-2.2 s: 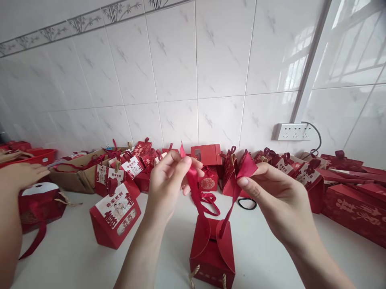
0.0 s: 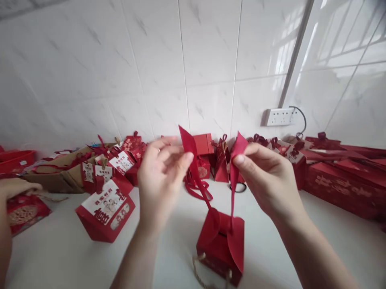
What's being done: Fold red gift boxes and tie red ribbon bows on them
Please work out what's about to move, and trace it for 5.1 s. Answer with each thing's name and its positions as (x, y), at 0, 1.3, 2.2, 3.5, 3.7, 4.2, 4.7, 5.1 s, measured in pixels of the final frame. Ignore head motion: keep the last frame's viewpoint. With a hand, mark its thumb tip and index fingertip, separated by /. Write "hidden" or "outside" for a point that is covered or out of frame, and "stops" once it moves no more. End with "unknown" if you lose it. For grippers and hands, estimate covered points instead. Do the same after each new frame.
small red gift box with rope handles: (221, 246) (211, 241) (197, 250) (207, 244) (207, 243) (222, 247) (218, 253) (218, 258)
red satin ribbon: (215, 185) (211, 185) (203, 187) (206, 183) (208, 182) (213, 186) (213, 181) (218, 196)
left hand: (190, 153)/(179, 140) (194, 149)/(194, 161) (196, 153)/(191, 160) (207, 156)/(205, 165) (213, 162)/(210, 170) (216, 162)/(212, 167) (210, 160)/(209, 163) (179, 187)/(175, 189)
right hand: (232, 154)/(235, 160) (226, 158)/(225, 167) (211, 168)/(211, 178) (220, 190)/(221, 193) (210, 190)/(214, 169) (216, 178)/(206, 172) (217, 160)/(214, 159) (271, 184)/(275, 177)

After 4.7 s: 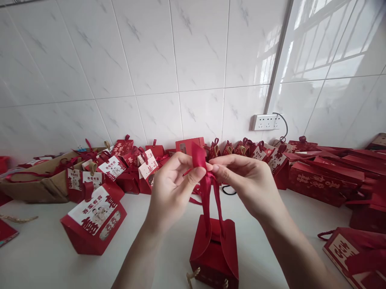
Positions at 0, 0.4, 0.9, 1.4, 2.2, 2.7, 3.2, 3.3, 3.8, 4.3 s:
small red gift box with rope handles: (214, 252) (214, 260) (217, 247) (220, 257) outside outside outside outside outside outside
red satin ribbon: (208, 185) (213, 200) (219, 229) (219, 242) outside outside outside outside outside outside
left hand: (205, 165)/(204, 168) (176, 192)/(172, 194) (162, 229)/(155, 217) (203, 247)/(194, 261) outside outside outside outside (224, 265)/(219, 260) outside
right hand: (211, 165)/(209, 164) (259, 186)/(263, 179) (295, 255)/(299, 246) (238, 241)/(249, 265) outside outside (235, 286)/(237, 283) (233, 288)/(237, 274) outside outside

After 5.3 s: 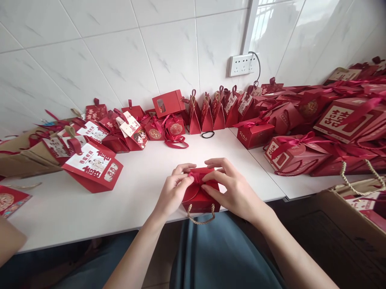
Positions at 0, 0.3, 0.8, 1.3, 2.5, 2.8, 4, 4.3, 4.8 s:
red satin ribbon: (198, 178) (198, 178) (199, 181) (201, 184) (198, 181) (198, 179) (195, 183) (198, 186) (199, 186)
left hand: (192, 175)/(197, 188) (191, 176)/(196, 190) (184, 180)/(189, 189) (190, 192)/(192, 192) (177, 178)/(173, 192) (185, 162)/(181, 161) (185, 185)/(182, 198) (185, 188)/(182, 202) (183, 187)/(181, 200)
right hand: (207, 184)/(204, 184) (205, 181)/(201, 184) (220, 182)/(209, 185) (215, 181)/(226, 195) (210, 181)/(220, 193) (209, 181)/(218, 193) (208, 178)/(218, 192) (209, 178)/(220, 192) (232, 169)/(240, 184)

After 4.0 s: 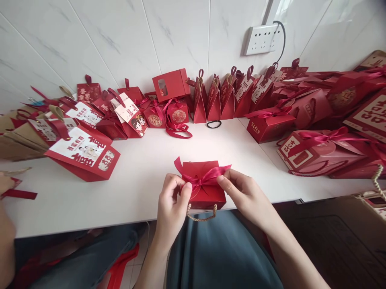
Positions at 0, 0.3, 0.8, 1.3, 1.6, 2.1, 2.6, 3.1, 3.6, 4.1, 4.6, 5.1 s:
small red gift box with rope handles: (203, 185) (205, 188) (206, 190) (224, 194) stops
red satin ribbon: (200, 181) (203, 185) (204, 185) (213, 186) (219, 183) (223, 183) (222, 183) (220, 186) (224, 186) stops
left hand: (188, 182)/(183, 196) (188, 185)/(184, 201) (185, 185)/(183, 199) (206, 188)/(200, 199) (206, 189)/(214, 183) (210, 192)/(221, 178) (212, 193)/(222, 173) (212, 192)/(215, 165) (212, 191)/(215, 166) (201, 190)/(195, 182) (199, 188)/(193, 204) (198, 186)/(192, 204)
right hand: (216, 176)/(226, 192) (217, 176)/(229, 193) (245, 167)/(252, 184) (207, 171)/(211, 179) (222, 156)/(224, 160) (231, 161)/(237, 175) (220, 155)/(222, 160) (236, 187)/(248, 205) (243, 178)/(252, 189) (240, 180)/(248, 192) (242, 180)/(252, 193) (245, 178)/(255, 191)

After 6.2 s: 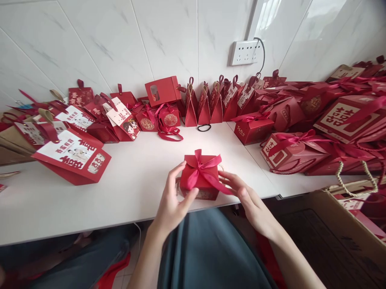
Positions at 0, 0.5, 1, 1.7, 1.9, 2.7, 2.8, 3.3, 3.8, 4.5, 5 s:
small red gift box with rope handles: (200, 177) (190, 178) (186, 187) (186, 185) (187, 185) (186, 187) (187, 187) (188, 186) (187, 187) (187, 188) (189, 184)
red satin ribbon: (201, 169) (188, 169) (184, 179) (185, 181) (186, 179) (185, 180) (186, 180) (186, 178) (183, 179) (182, 180) (188, 179)
left hand: (193, 187)/(182, 165) (172, 177)/(158, 168) (167, 186)/(163, 185) (160, 202)/(172, 201) (160, 217)/(166, 219) (169, 171)/(161, 189) (169, 172)/(160, 189) (174, 174)/(169, 185) (180, 188)/(172, 177) (168, 209)/(163, 222) (175, 175)/(173, 181)
right hand: (240, 189)/(216, 179) (214, 179)/(210, 163) (200, 210)/(206, 163) (190, 210)/(200, 159) (191, 211)/(200, 159) (201, 170)/(210, 185) (202, 170)/(210, 185) (206, 166)/(208, 171) (190, 176)/(184, 178) (189, 181)/(188, 166) (197, 203)/(203, 153)

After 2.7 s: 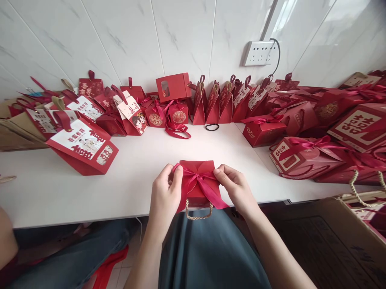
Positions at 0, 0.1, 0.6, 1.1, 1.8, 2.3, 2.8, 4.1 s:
small red gift box with rope handles: (198, 183) (199, 183) (199, 183) (199, 184) (199, 184) (201, 180) (228, 186) (282, 194)
red satin ribbon: (197, 177) (197, 176) (198, 175) (194, 176) (193, 177) (200, 176) (234, 190) (284, 205)
left hand: (181, 166)/(172, 183) (181, 167)/(172, 184) (186, 170)/(179, 180) (192, 184)/(182, 173) (177, 204)/(172, 217) (188, 171)/(185, 177) (236, 209)/(242, 216) (276, 236)/(261, 237)
right hand: (214, 168)/(221, 183) (215, 167)/(222, 183) (220, 164)/(221, 169) (202, 173)/(196, 174) (201, 177)/(200, 162) (208, 200)/(216, 151) (230, 212)/(269, 162) (274, 217)/(357, 188)

